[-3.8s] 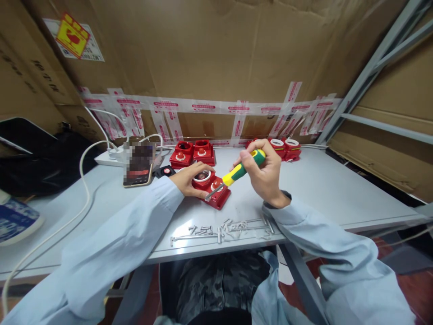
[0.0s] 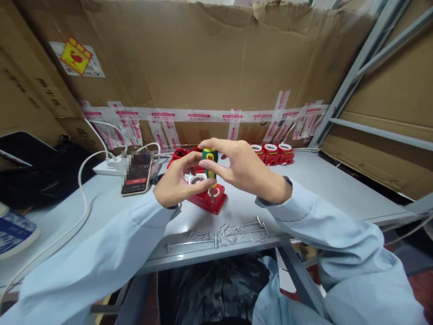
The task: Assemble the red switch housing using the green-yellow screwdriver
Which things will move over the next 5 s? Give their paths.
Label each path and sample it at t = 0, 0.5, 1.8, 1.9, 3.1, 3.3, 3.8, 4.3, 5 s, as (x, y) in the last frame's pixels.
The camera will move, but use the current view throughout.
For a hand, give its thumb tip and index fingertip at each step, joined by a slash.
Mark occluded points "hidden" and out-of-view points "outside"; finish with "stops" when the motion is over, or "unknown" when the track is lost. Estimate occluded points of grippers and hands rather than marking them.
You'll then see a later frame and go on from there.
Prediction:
green-yellow screwdriver: (210, 169) (211, 169) (212, 169) (214, 169) (213, 169) (212, 170) (214, 171) (214, 170) (224, 166)
small silver screw: (200, 221) (200, 221) (200, 221) (200, 221) (200, 221) (200, 221) (200, 221) (200, 221) (203, 209)
left hand: (218, 183)/(210, 165) (217, 182)/(210, 168) (216, 181)/(204, 158) (219, 184)/(206, 159) (220, 187)/(215, 177) (219, 184)/(207, 182) (220, 186)/(216, 181) (220, 185)/(217, 182) (201, 226)/(194, 221)
right hand: (203, 162)/(199, 150) (203, 165)/(203, 154) (207, 168)/(199, 153) (204, 169)/(206, 155) (198, 164)/(208, 156) (198, 167)/(201, 157) (209, 167)/(211, 161) (201, 165)/(211, 157) (214, 169)/(217, 151)

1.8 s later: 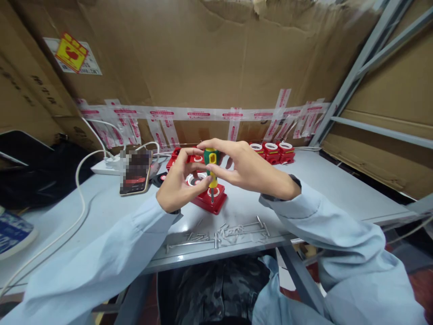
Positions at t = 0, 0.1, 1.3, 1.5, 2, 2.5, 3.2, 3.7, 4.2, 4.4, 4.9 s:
green-yellow screwdriver: (212, 169) (214, 168) (212, 168) (211, 169) (214, 171) (213, 170) (224, 166) (235, 166) (236, 164) stops
small silver screw: (200, 221) (200, 221) (200, 221) (200, 221) (200, 221) (200, 221) (202, 209) (204, 200) (205, 193) (204, 191) (202, 186)
left hand: (216, 181)/(204, 158) (219, 184)/(206, 158) (220, 186)/(214, 177) (219, 184)/(207, 181) (220, 186)/(216, 181) (220, 185)/(217, 182) (200, 226)/(194, 221) (203, 203)/(200, 204) (204, 196)/(206, 191) (205, 194)/(206, 189) (204, 190)/(205, 185)
right hand: (207, 168)/(198, 152) (203, 169)/(206, 154) (197, 164)/(207, 155) (197, 167)/(200, 156) (208, 167)/(210, 160) (201, 165)/(211, 156) (214, 169)/(217, 150) (238, 155)/(243, 146) (243, 153)/(248, 143) (243, 152)/(248, 143) (245, 158)/(252, 144)

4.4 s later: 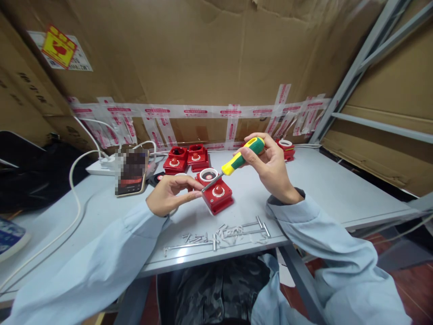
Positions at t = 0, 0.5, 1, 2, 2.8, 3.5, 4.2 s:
green-yellow screwdriver: (235, 162) (236, 162) (236, 162) (252, 158) (230, 157) (229, 158) (234, 157)
small silver screw: (202, 191) (199, 187) (200, 184) (231, 188) hidden hidden hidden
left hand: (203, 195)/(204, 189) (202, 190)/(203, 185) (201, 186)/(201, 181) (211, 202)/(217, 186) (234, 171)/(226, 162) (241, 173)/(233, 164) (243, 169)/(234, 167)
right hand: (241, 151)/(247, 141) (244, 157)/(251, 142) (244, 158)/(251, 145) (246, 152)/(253, 138) (216, 148)/(223, 144) (228, 157)/(219, 141) (224, 153)/(228, 145)

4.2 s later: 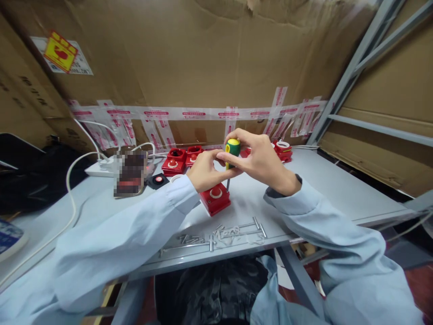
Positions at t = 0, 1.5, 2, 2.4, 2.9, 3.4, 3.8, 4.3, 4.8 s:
left hand: (240, 171)/(231, 169) (238, 172)/(226, 149) (239, 172)/(223, 150) (242, 172)/(225, 150) (241, 172)/(226, 155) (239, 169)/(227, 150) (237, 167)/(226, 159) (219, 199)/(215, 165) (219, 199)/(217, 165)
right hand: (221, 154)/(225, 147) (223, 160)/(223, 145) (223, 160)/(224, 142) (224, 160)/(228, 143) (223, 154)/(230, 149) (228, 158)/(229, 146) (230, 157)/(221, 145) (218, 160)/(223, 151) (217, 146)/(229, 146)

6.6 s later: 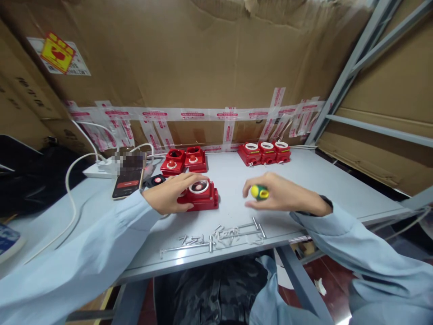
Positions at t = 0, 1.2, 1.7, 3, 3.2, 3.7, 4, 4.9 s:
green-yellow screwdriver: (259, 192) (270, 158) (289, 147) (250, 166) (248, 167) (249, 171) (246, 176) (250, 184)
T-shaped metal rod: (242, 226) (235, 153) (257, 137) (240, 189) stops
small screw with short metal tether: hidden hidden (213, 196) (210, 193) (210, 192) (209, 191) (206, 187) (209, 186)
left hand: (190, 204)/(206, 181) (231, 210)/(234, 215) (220, 202)/(220, 202) (209, 193)/(210, 177) (209, 193)/(209, 174) (209, 191)/(209, 173) (206, 187)/(206, 171) (210, 193)/(210, 170)
right hand: (248, 205)/(249, 201) (258, 165)/(256, 165) (274, 156)/(274, 156) (253, 146)/(256, 155) (250, 148)/(254, 157) (248, 161)/(254, 165) (242, 176)/(247, 171) (252, 194)/(247, 181)

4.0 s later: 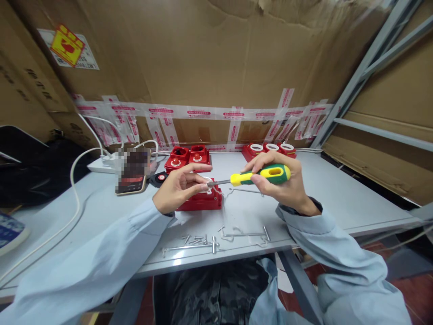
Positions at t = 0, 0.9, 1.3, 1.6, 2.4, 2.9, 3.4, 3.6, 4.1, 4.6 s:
green-yellow screwdriver: (254, 178) (256, 185) (275, 186) (264, 191) (258, 194) (255, 197) (255, 198) (255, 199) stops
small screw with short metal tether: (210, 187) (214, 185) (231, 194) (228, 198) (225, 202) (226, 206) stops
left hand: (211, 186)/(210, 170) (214, 193)/(215, 170) (206, 210)/(209, 175) (203, 202)/(203, 174) (204, 204)/(204, 178) (207, 207)/(211, 180) (210, 203)/(226, 205) stops
right hand: (249, 178)/(255, 173) (258, 196)/(253, 182) (278, 194)/(273, 184) (269, 200)/(263, 191) (262, 202)/(258, 191) (260, 197)/(262, 199) (259, 204)/(262, 197) (257, 203)/(260, 199) (255, 200)/(261, 202) (251, 195)/(258, 206)

